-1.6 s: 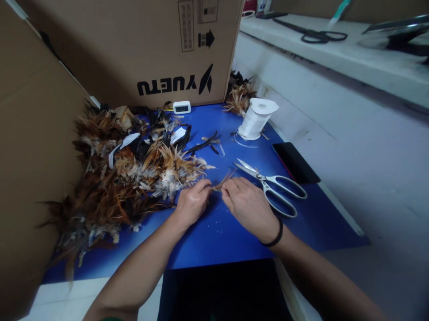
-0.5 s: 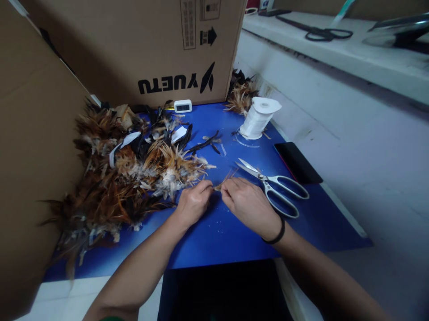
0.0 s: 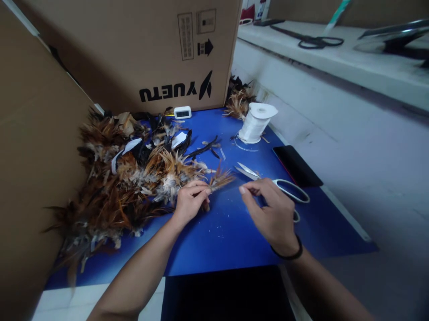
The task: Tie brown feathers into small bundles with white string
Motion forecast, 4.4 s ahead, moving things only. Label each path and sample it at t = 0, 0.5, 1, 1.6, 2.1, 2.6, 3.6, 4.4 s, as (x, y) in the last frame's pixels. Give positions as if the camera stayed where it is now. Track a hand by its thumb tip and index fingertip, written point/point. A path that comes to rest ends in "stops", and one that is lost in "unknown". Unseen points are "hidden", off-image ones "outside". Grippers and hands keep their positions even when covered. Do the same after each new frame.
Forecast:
small brown feather bundle: (219, 182) (221, 187) (223, 191) (221, 191) (224, 184) (224, 181) (224, 188) (221, 186)
left hand: (209, 189)/(212, 198) (215, 196)/(214, 204) (216, 203)/(214, 207) (217, 203)/(214, 209) (217, 198)/(217, 201) (216, 196)/(217, 201) (218, 196)/(216, 203) (214, 193)/(212, 197)
right hand: (243, 189)/(240, 190) (218, 202)/(217, 197) (216, 203)/(216, 206) (215, 201)/(216, 205) (218, 195)/(220, 199) (220, 193)/(219, 200) (217, 197)/(220, 203) (218, 194)/(218, 198)

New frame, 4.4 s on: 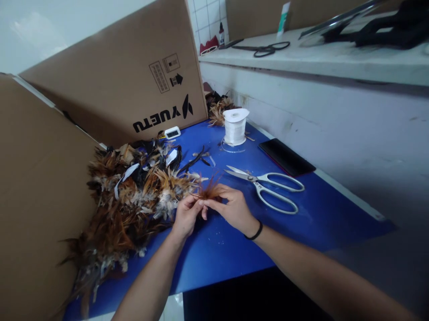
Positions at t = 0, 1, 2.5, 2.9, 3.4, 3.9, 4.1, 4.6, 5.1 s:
small brown feather bundle: (208, 192) (195, 186) (193, 186) (185, 183) (181, 181) (171, 181) (173, 181) (174, 180) (186, 183)
left hand: (203, 200)/(204, 205) (193, 194)/(194, 196) (192, 193)/(194, 201) (185, 190)/(185, 194) (183, 191)/(184, 194) (178, 187)/(179, 191) (178, 187)/(178, 191) (179, 187)/(179, 191) (187, 190)/(187, 195)
right hand: (205, 200)/(206, 204) (194, 195)/(196, 199) (201, 198)/(198, 197) (213, 177)/(210, 176) (203, 198)/(201, 198) (206, 195)/(207, 198) (210, 190)/(208, 191) (201, 218)/(205, 216) (203, 200)/(202, 200)

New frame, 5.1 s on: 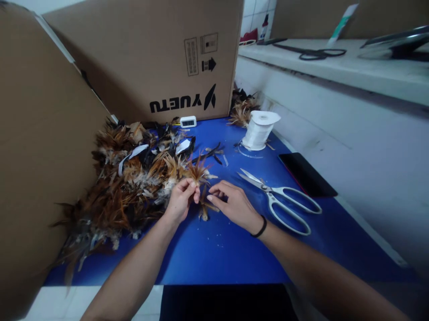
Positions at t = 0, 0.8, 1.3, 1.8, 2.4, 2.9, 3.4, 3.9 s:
small brown feather bundle: (197, 175) (213, 186) (199, 174) (194, 172) (188, 169) (190, 170) stops
left hand: (197, 183)/(195, 187) (209, 193)/(206, 200) (201, 185)/(198, 190) (197, 182)/(194, 185) (192, 179)/(190, 183) stops
right hand: (211, 196)/(210, 196) (209, 196)/(208, 194) (233, 174)/(228, 173) (267, 159)/(264, 158) (247, 158)/(244, 159) (227, 163)/(227, 165) (255, 151)/(253, 149) (249, 148)/(250, 149)

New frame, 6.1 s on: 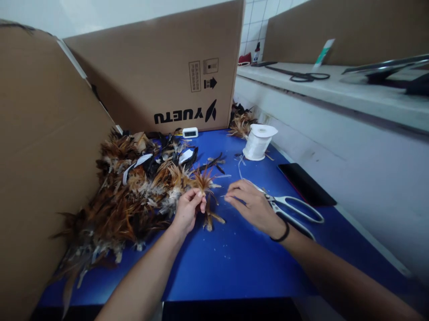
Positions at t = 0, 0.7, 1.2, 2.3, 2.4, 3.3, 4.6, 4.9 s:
small brown feather bundle: (202, 183) (190, 177) (184, 175) (202, 183) stops
white string from the spool: (240, 174) (252, 176) (240, 211) (238, 211) (239, 210) (238, 212) (230, 207) (230, 206)
left hand: (205, 193)/(203, 197) (197, 187)/(191, 191) (191, 185)/(188, 188) (207, 194)/(204, 198) stops
right hand: (228, 196)/(224, 199) (228, 199)/(222, 203) (204, 173)/(202, 174) (228, 178)/(230, 179) (229, 179)/(230, 180) (216, 196)/(212, 192) (222, 195)/(217, 200) (221, 196)/(216, 201)

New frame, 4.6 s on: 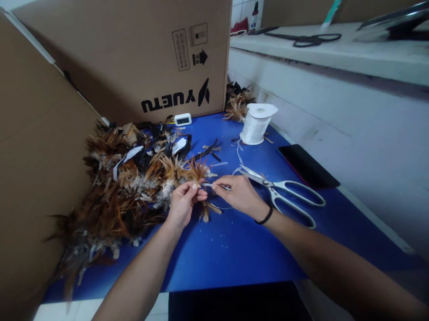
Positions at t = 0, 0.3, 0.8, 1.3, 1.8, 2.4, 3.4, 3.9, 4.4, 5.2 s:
small brown feather bundle: (197, 174) (198, 174) (200, 180) (206, 176) (208, 187) (204, 176) (211, 170) (207, 173) (208, 175) (210, 177)
white string from the spool: (221, 201) (221, 201) (221, 206) (233, 205) (235, 204) (236, 163) (238, 160) (239, 160) (240, 159) (240, 156)
left hand: (200, 184)/(199, 187) (200, 185)/(200, 187) (206, 192)/(209, 198) (200, 187)/(205, 195) (206, 195)/(211, 199) (196, 187)/(200, 188) (198, 186)/(199, 184) (203, 189)/(202, 187) (205, 195)/(207, 193) (206, 195)/(207, 194)
right hand: (216, 185)/(211, 190) (215, 186)/(210, 192) (207, 188)/(208, 193) (205, 186)/(205, 188) (206, 185)/(207, 189) (203, 186)/(201, 190) (207, 182)/(212, 186) (206, 185)/(210, 189) (207, 189)/(212, 190) (208, 190)/(214, 188)

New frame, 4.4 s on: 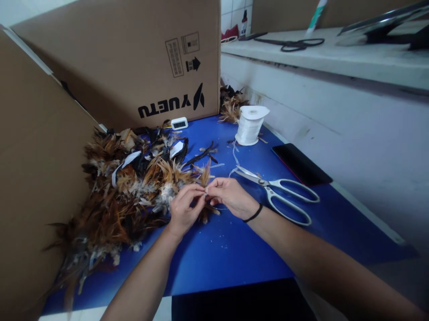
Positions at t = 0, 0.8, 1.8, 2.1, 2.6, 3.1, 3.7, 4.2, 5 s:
small brown feather bundle: (205, 177) (207, 179) (204, 189) (204, 189) stops
left hand: (203, 197)/(205, 194) (203, 197)/(205, 196) (210, 197)/(202, 196) (210, 198)/(201, 197) (211, 200)/(201, 198) (213, 201)/(204, 198) (211, 198)/(207, 197) (215, 201)/(209, 199) (212, 197)/(207, 197)
right hand: (205, 191)/(209, 191) (206, 192)/(211, 190) (214, 195)/(211, 191) (213, 194)/(210, 192) (210, 194)/(204, 201) (210, 193)/(208, 198) (214, 191)/(206, 196) (213, 194)/(204, 200) (213, 193)/(206, 197)

